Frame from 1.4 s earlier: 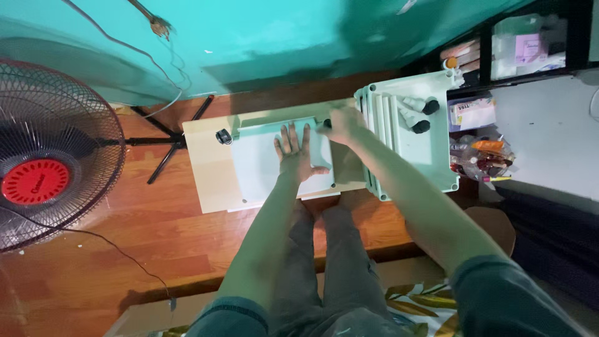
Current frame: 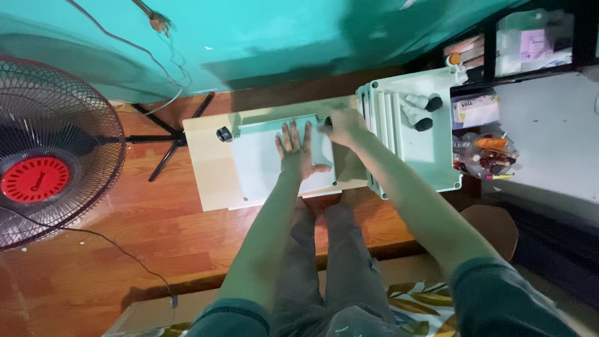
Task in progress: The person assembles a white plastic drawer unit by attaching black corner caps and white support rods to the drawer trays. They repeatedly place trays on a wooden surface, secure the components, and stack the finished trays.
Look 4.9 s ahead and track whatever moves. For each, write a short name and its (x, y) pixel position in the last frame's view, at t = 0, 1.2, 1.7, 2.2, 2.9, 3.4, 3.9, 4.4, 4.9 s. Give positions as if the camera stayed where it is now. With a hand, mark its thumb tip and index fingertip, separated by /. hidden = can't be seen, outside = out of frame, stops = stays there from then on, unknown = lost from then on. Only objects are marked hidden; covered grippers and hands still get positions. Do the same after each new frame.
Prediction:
black caster wheel: (421, 123) (421, 123) (421, 123) (421, 123) (421, 123) (421, 123) (421, 123) (433, 133) (424, 150)
left hand: (330, 172)/(306, 123) (329, 171)/(305, 123) (328, 172)/(305, 123) (329, 172)/(305, 123) (324, 153)/(317, 139) (365, 164)/(366, 164) (426, 166)/(426, 166) (433, 160)/(427, 157) (387, 187)/(388, 180)
right hand: (323, 127)/(327, 117) (318, 123)/(335, 127) (328, 108)/(337, 118) (321, 126)/(332, 128) (358, 147)/(356, 154) (415, 170)/(410, 177) (454, 159)/(451, 156) (444, 140)/(451, 124) (431, 166)/(437, 150)

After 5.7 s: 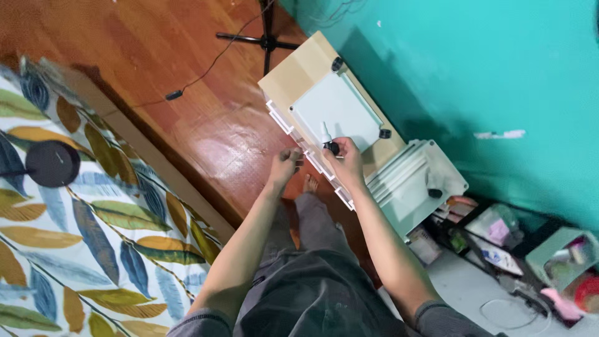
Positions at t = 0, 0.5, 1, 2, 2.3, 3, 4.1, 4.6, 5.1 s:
black caster wheel: (331, 146) (296, 96) (282, 96) (278, 102) (276, 104) (276, 100) (276, 94) (275, 99) (275, 92)
left hand: (297, 150)/(302, 152) (303, 121)/(280, 116) (306, 116)/(283, 114) (303, 118)/(292, 118) (299, 121)/(295, 124) (304, 117)/(295, 126) stops
right hand: (325, 150)/(333, 143) (292, 100)/(293, 83) (284, 98)/(275, 84) (278, 107)/(282, 97) (267, 109)/(276, 95) (279, 103)/(270, 93) (272, 100)/(276, 84) (269, 105)/(280, 99) (269, 93)/(283, 91)

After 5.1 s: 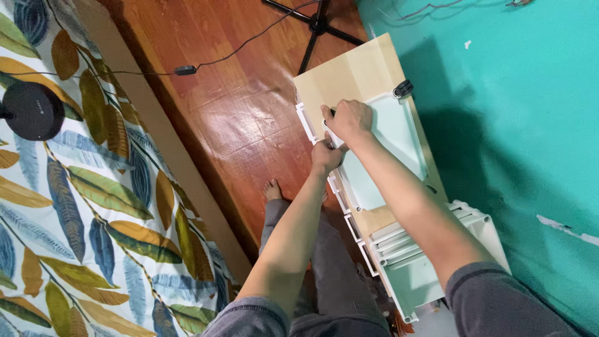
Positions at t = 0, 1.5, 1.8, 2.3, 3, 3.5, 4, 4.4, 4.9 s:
black caster wheel: (330, 113) (328, 122) (327, 128) (334, 117) (328, 130) stops
left hand: (350, 147)/(334, 150) (347, 148)/(337, 151) (345, 146)/(337, 148) (346, 147)/(337, 149) (359, 181)/(361, 183) (366, 238)/(365, 247) (402, 313)/(396, 316) outside (448, 327)/(444, 319)
right hand: (323, 111)/(339, 113) (322, 123)/(336, 128) (326, 135)/(329, 115) (324, 116)/(343, 127) (383, 194)/(380, 201) (395, 289)/(385, 286) outside outside (463, 334)/(479, 333)

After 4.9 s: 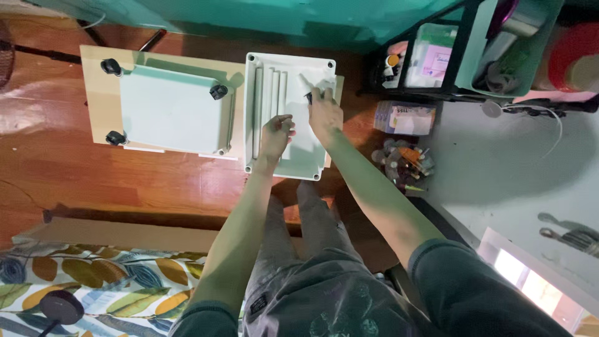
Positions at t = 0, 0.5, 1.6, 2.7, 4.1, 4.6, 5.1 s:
black caster wheel: (312, 95) (290, 129) (219, 157) (220, 150) (203, 148) (205, 141) (201, 148)
left hand: (290, 121)/(293, 118) (261, 150)/(267, 145) (170, 158)/(162, 136) (179, 155)/(167, 117) (180, 155)/(173, 116) stops
right hand: (309, 107)/(315, 91) (284, 144)/(289, 131) (190, 168)/(198, 160) (193, 152)/(199, 152) (177, 149)/(191, 144) (180, 141)/(198, 153) (176, 146)/(196, 159)

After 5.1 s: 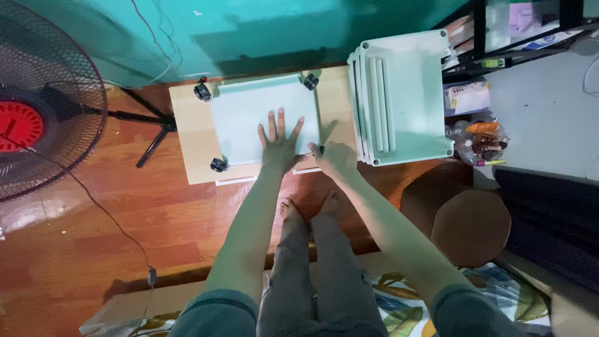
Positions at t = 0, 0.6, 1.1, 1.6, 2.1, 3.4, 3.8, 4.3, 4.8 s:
left hand: (306, 161)/(301, 117) (305, 162)/(301, 118) (306, 161)/(301, 118) (306, 161)/(301, 117) (306, 162)/(300, 118) (305, 162)/(300, 119) (294, 145)/(284, 122) (235, 127)/(237, 125) (226, 115)/(219, 114)
right hand: (310, 147)/(330, 159) (321, 134)/(331, 150) (313, 145)/(326, 157) (322, 144)/(332, 153) (315, 138)/(326, 151) (313, 143)/(326, 156) (322, 135)/(331, 136) (332, 122)/(333, 120) (326, 116)/(329, 114)

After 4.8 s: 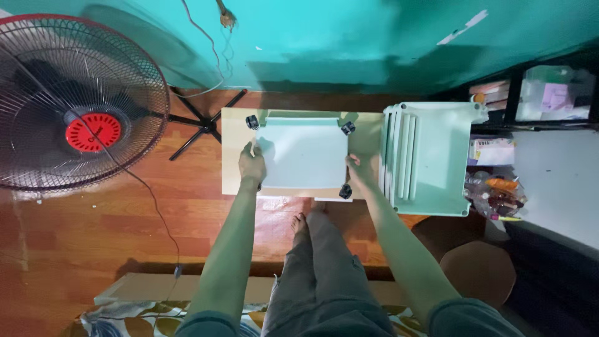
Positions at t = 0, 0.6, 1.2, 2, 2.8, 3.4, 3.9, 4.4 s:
white plastic tray: (301, 153) (301, 153) (311, 169) (339, 195) (316, 187) (323, 175) (315, 162) (311, 164)
black caster wheel: (348, 128) (348, 128) (386, 136) hidden hidden hidden hidden hidden
black caster wheel: (345, 191) (345, 191) (366, 221) hidden hidden hidden hidden hidden
left hand: (256, 145)/(250, 142) (245, 145)/(248, 146) (233, 166)/(248, 157) (261, 215)/(256, 182) (247, 199)/(243, 175) (268, 192)/(269, 172) (268, 176)/(266, 162) (262, 172)/(251, 157)
right hand: (346, 157)/(349, 154) (342, 153)/(342, 154) (391, 166)/(375, 169) (405, 217)/(401, 196) (384, 210)/(381, 194) (372, 187)/(373, 184) (357, 175)/(360, 173) (352, 172)/(364, 163)

